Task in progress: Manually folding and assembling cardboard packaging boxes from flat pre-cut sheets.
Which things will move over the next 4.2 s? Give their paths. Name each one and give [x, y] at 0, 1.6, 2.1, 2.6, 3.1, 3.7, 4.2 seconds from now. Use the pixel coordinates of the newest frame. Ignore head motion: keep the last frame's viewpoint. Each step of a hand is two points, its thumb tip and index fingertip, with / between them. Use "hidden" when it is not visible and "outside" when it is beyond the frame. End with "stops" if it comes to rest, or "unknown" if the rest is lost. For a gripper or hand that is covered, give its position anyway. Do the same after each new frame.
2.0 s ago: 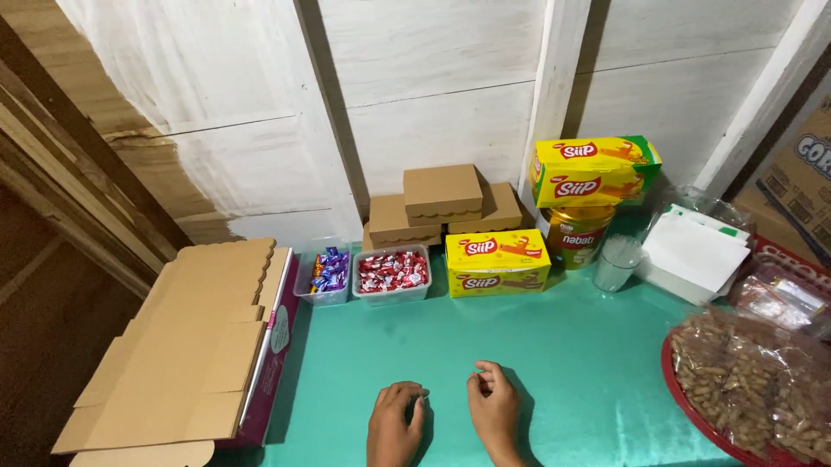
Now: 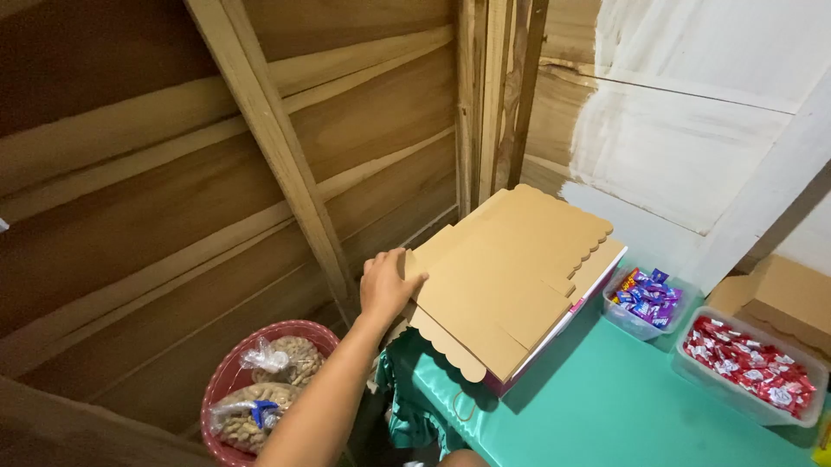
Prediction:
flat brown cardboard box sheet with scalloped edges: [500, 275] [751, 338] outside outside outside outside outside
left hand: [425, 279]/[401, 252] [589, 367]/[576, 348] outside/[690, 452] [640, 464]/[632, 423] [642, 464]/[628, 424] outside [660, 466]/[653, 421]

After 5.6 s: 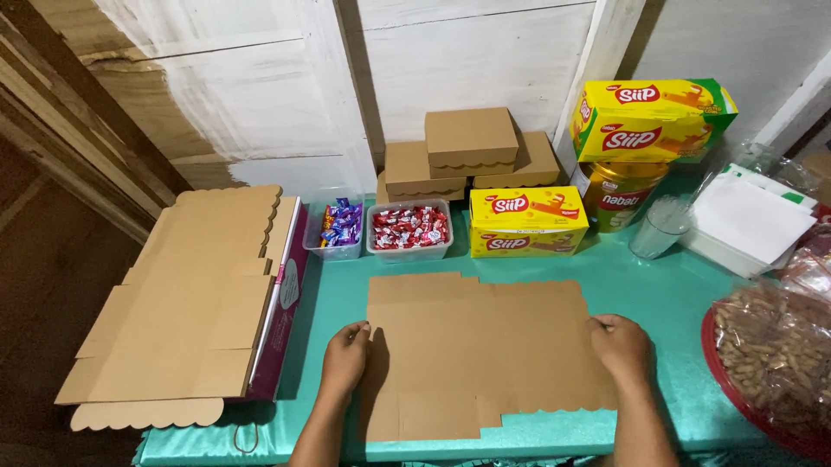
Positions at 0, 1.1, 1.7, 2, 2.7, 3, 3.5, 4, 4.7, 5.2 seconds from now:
flat brown cardboard box sheet with scalloped edges: [484, 352] [485, 351] [458, 344] [452, 363] [448, 347] [459, 314] [475, 343] [478, 344] [481, 347] [482, 351]
left hand: [364, 326]/[368, 324] [370, 333]/[366, 298] [357, 337]/[357, 311] [337, 333]/[339, 318] [313, 320]/[317, 340] [334, 314]/[337, 331] [372, 339]/[355, 346] [373, 341]/[358, 336] [359, 307]/[355, 301] [358, 298]/[354, 284]
right hand: [594, 321]/[590, 323] [589, 321]/[585, 320] [591, 323]/[577, 310] [568, 342]/[557, 309] [578, 327]/[575, 315] [586, 316]/[586, 311] [590, 336]/[586, 340] [589, 336]/[588, 340] [509, 306]/[511, 305] [390, 287]/[399, 275]

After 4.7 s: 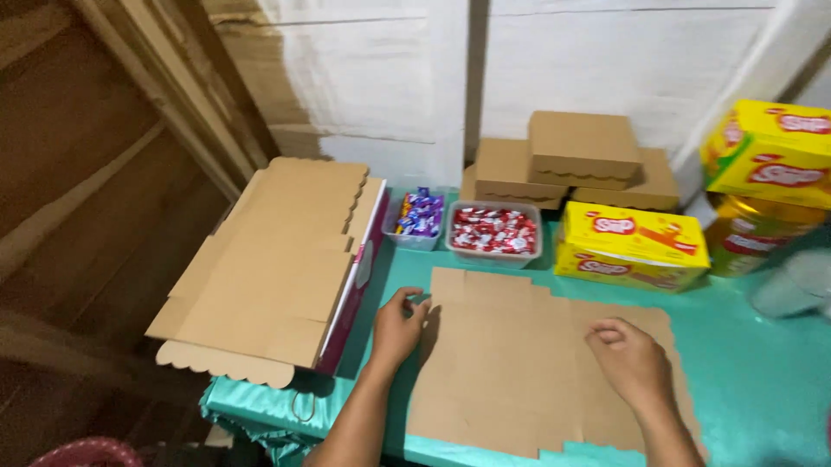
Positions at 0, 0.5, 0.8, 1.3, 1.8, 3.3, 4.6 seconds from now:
left hand: [428, 302]/[423, 295] [426, 292]/[423, 276] [426, 289]/[428, 277] [416, 275]/[428, 295] [425, 318]/[426, 298] [449, 315]/[450, 298] [462, 307]/[456, 288]
right hand: [590, 334]/[590, 333] [460, 287]/[469, 276] [462, 290]/[462, 280] [468, 302]/[456, 294] [463, 313]/[458, 309] [538, 313]/[535, 307] [537, 306]/[537, 286]

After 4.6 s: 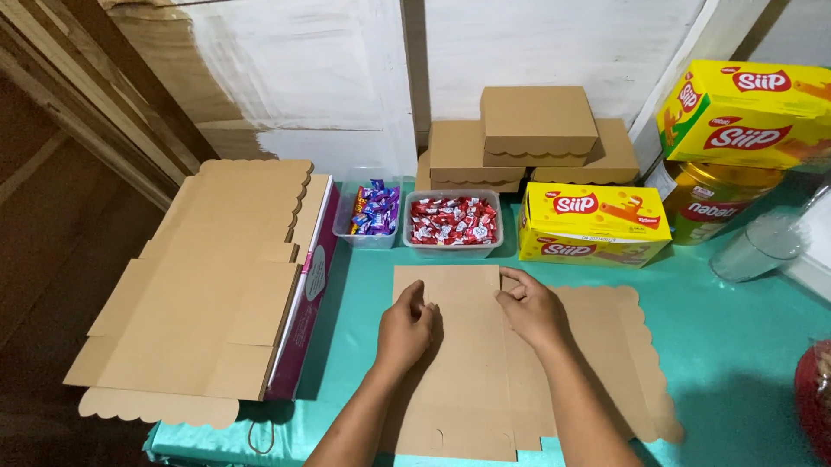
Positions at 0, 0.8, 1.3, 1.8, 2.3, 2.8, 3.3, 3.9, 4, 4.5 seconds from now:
flat brown cardboard box sheet with scalloped edges: [523, 365] [522, 365] [521, 369] [520, 370] [509, 369] [494, 360] stops
left hand: [426, 306]/[419, 285] [419, 286]/[435, 289] [435, 320]/[437, 308] [443, 331]/[434, 299] [434, 330]/[421, 298] [427, 321]/[421, 302] [475, 303]/[468, 289] [475, 299]/[478, 284] [476, 299]/[480, 288] [475, 296]/[482, 298]
right hand: [504, 296]/[503, 275] [503, 293]/[498, 291] [508, 316]/[502, 310] [487, 330]/[486, 334] [449, 320]/[443, 322] [533, 323]/[528, 308] [524, 308]/[523, 280] [524, 312]/[522, 278] [524, 312]/[520, 281] [528, 314]/[515, 300]

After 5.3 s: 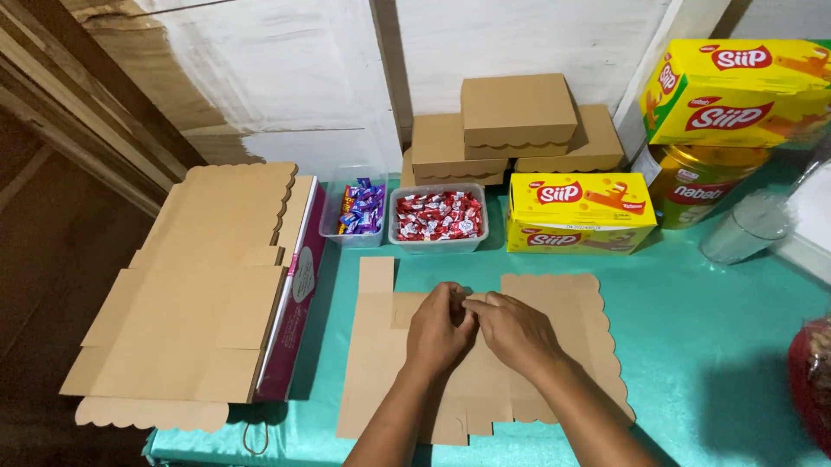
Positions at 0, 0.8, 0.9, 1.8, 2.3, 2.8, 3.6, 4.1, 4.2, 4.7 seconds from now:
left hand: [469, 314]/[461, 295] [501, 301]/[493, 288] [501, 295]/[489, 274] [511, 295]/[503, 299] [515, 311]/[504, 287] [508, 311]/[503, 285] [572, 312]/[565, 316] [583, 308]/[585, 295] [583, 308]/[583, 297] [582, 316]/[592, 303]
right hand: [482, 315]/[469, 315] [579, 302]/[579, 278] [574, 300]/[574, 272] [582, 307]/[576, 298] [567, 302]/[560, 313] [524, 300]/[515, 311] [591, 299]/[594, 273] [598, 288]/[584, 270] [600, 291]/[586, 272] [604, 310]/[595, 303]

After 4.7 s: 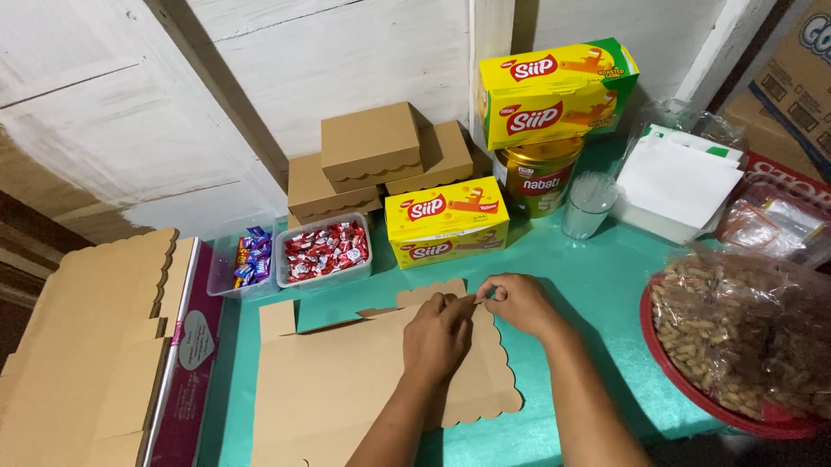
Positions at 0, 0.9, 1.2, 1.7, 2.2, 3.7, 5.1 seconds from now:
flat brown cardboard box sheet with scalloped edges: [382, 381] [384, 381] [385, 380] [392, 371] [377, 380] [442, 368] [437, 370]
left hand: [464, 316]/[472, 301] [467, 319]/[471, 313] [465, 320]/[467, 315] [423, 354]/[443, 341] [235, 448]/[256, 425] [297, 460]/[330, 411] outside/[339, 430]
right hand: [490, 304]/[483, 299] [478, 303]/[473, 308] [474, 303]/[472, 308] [467, 304]/[465, 299] [333, 421]/[326, 408] outside/[350, 418] outside/[345, 446]

